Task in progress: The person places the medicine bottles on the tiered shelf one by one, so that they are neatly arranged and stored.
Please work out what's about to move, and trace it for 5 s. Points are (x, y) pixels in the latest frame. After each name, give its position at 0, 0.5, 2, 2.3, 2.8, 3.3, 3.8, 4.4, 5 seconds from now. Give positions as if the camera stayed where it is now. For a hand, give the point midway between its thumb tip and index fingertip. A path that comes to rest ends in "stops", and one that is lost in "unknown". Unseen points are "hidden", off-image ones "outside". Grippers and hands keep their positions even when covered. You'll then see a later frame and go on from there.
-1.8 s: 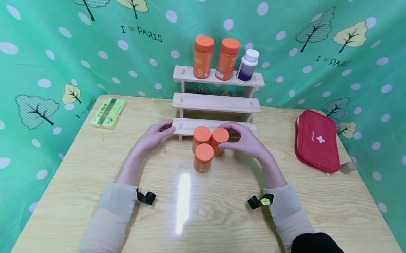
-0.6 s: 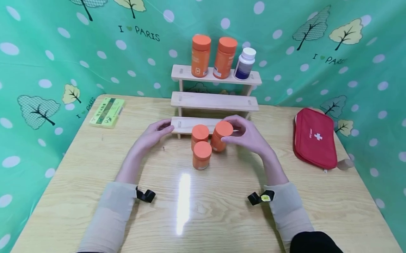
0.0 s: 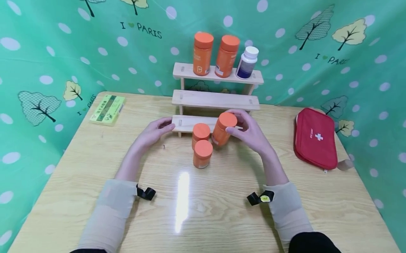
orange medicine bottle: (223, 129) (224, 111) (200, 85) stops
right hand: (223, 120) (224, 101) (197, 72) (196, 73) (196, 73) (197, 73) (204, 77) (218, 101) (216, 126)

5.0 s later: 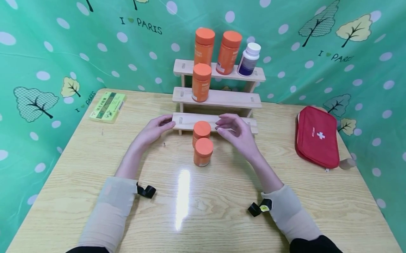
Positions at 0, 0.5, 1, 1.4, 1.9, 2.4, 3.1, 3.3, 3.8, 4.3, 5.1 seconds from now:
orange medicine bottle: (203, 152) (203, 152) (203, 152) (203, 152) (202, 153) (205, 152) (217, 142) (220, 138) (226, 122) (230, 100) (226, 84)
right hand: (217, 124) (212, 135) (205, 147) (203, 149) (202, 150) (204, 148) (218, 134) (222, 129) (229, 111) (233, 87) (227, 69)

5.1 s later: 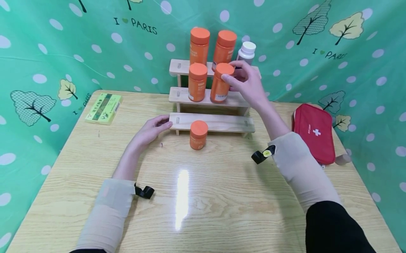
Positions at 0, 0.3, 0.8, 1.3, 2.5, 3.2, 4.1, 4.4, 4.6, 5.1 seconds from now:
right hand: (223, 69) (221, 71) (221, 71) (221, 71) (232, 98) (213, 112) (195, 130) stops

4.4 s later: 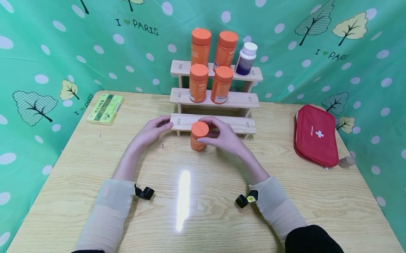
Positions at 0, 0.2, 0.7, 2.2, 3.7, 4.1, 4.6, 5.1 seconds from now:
orange medicine bottle: (199, 136) (199, 136) (199, 137) (234, 109) (243, 87) (243, 87) (243, 87) hidden
right hand: (196, 131) (196, 131) (197, 129) (235, 98) (244, 75) stops

